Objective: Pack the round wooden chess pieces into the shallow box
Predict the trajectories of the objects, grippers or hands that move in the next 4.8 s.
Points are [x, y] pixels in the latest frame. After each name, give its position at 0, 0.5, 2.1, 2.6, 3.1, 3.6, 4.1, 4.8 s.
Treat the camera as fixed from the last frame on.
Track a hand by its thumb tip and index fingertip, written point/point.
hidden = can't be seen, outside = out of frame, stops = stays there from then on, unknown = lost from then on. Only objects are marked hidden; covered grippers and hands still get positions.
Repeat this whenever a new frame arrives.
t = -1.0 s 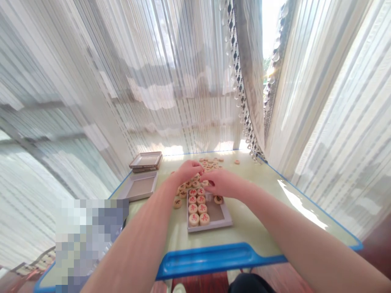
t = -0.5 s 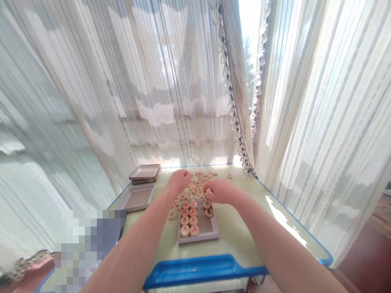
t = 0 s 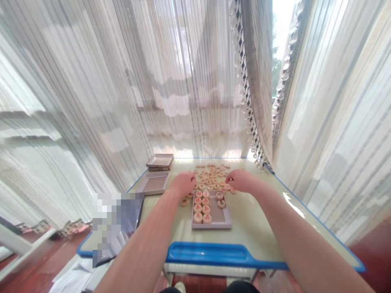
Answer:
left hand: [194, 179]/[195, 181] [193, 179]/[193, 180] [189, 183]/[196, 179] [184, 178]/[190, 175] [186, 179]/[192, 178] [197, 179]/[202, 177] [200, 178]/[204, 176] [201, 176]/[202, 183]
right hand: [233, 182]/[227, 185] [226, 182]/[223, 182] [228, 176]/[225, 175] [224, 176]/[220, 172] [223, 178]/[218, 174] [232, 177]/[224, 174] [217, 174]/[212, 170] [217, 178]/[211, 174]

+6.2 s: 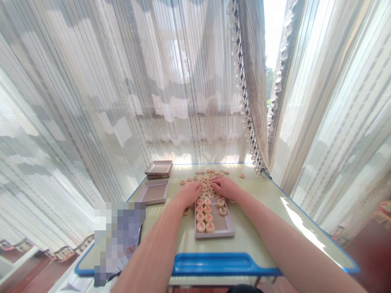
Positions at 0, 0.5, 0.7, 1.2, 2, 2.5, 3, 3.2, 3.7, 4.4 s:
round wooden chess piece: hidden hidden hidden [224, 178] [234, 201] [233, 205] [235, 206] [235, 206] [223, 207] [223, 207]
left hand: [202, 186]/[204, 189] [202, 187]/[205, 189] [202, 187]/[205, 188] [202, 187]/[205, 187] [188, 179]/[193, 179] [190, 187]/[194, 191] [190, 189]/[195, 193] [190, 189]/[196, 193] [193, 190]/[198, 194] [194, 190]/[198, 194]
right hand: [211, 183]/[209, 185] [217, 180]/[215, 179] [217, 181]/[215, 180] [221, 181]/[218, 174] [230, 209]/[231, 203] [236, 213]/[232, 206] [238, 213]/[233, 205] [236, 212]/[234, 207] [226, 211]/[225, 208] [225, 211]/[223, 211]

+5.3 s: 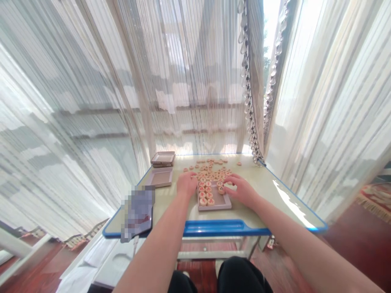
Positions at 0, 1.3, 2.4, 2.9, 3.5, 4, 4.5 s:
round wooden chess piece: hidden hidden hidden hidden [206, 167] [206, 171] [213, 170]
left hand: [192, 179]/[196, 175] [178, 176]/[183, 172] [189, 174]/[192, 174] stops
right hand: [224, 186]/[223, 184] [206, 170]/[206, 169] [208, 167]/[205, 167] unknown

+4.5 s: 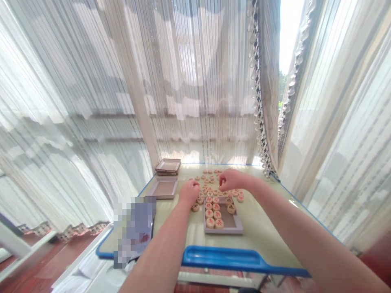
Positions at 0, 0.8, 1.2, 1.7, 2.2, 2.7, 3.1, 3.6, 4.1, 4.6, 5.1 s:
round wooden chess piece: [222, 182] [232, 214] stops
round wooden chess piece: hidden hidden hidden hidden hidden hidden hidden hidden hidden [238, 195] [234, 206]
left hand: [195, 185]/[199, 187] [202, 186]/[204, 183] [198, 183]/[203, 179] [197, 183]/[203, 182] [197, 183]/[202, 183] [197, 184]/[202, 185] [197, 184]/[201, 185] [198, 184]/[202, 186] [198, 186]/[202, 189] [199, 187]/[202, 190] [198, 187]/[201, 194]
right hand: [223, 190]/[223, 189] [232, 221]/[233, 218] [233, 221]/[231, 221] [235, 218]/[233, 218] [236, 218]/[234, 216] [236, 220]/[232, 218] [237, 219]/[232, 219] [238, 194]/[235, 192] [241, 198]/[236, 195] [238, 197]/[236, 195] [236, 213]/[234, 209]

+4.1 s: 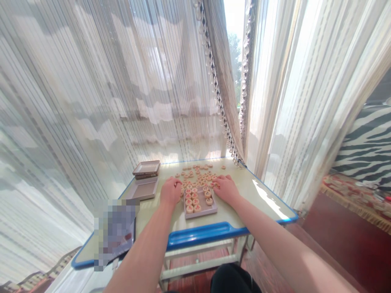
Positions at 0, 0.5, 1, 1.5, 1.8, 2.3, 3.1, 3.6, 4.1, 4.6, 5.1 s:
round wooden chess piece: hidden [214, 185] [209, 193] [210, 199] [209, 200] [209, 199] [209, 199] stops
left hand: [177, 183]/[181, 186] [178, 184]/[182, 186] [178, 184]/[181, 190] [180, 185]/[183, 185] [180, 185]/[184, 185] [181, 185]/[184, 185] [182, 186]/[185, 186] [175, 184]/[180, 185] [169, 187]/[173, 184] [180, 184]/[185, 188] [179, 185]/[185, 186]
right hand: [216, 187]/[212, 185] [213, 187]/[212, 186] [211, 199]/[210, 196] [209, 202]/[210, 203] [210, 202]/[210, 201] [210, 202]/[210, 201] [211, 203]/[209, 201] [210, 200]/[211, 199] [218, 191]/[217, 191] [216, 189]/[213, 188] [203, 181]/[204, 183]

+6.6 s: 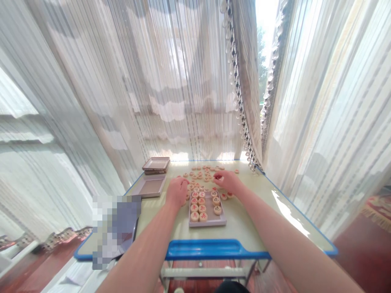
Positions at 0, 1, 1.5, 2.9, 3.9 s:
round wooden chess piece: [216, 179] [218, 208] stops
left hand: [184, 181]/[189, 185] [183, 180]/[188, 185] [184, 180]/[188, 186] [198, 185]/[206, 191] [192, 180]/[197, 185]
right hand: [215, 179]/[213, 179] [217, 209]/[218, 212] [219, 211]/[218, 211] [220, 207]/[218, 206] [209, 184]/[208, 187]

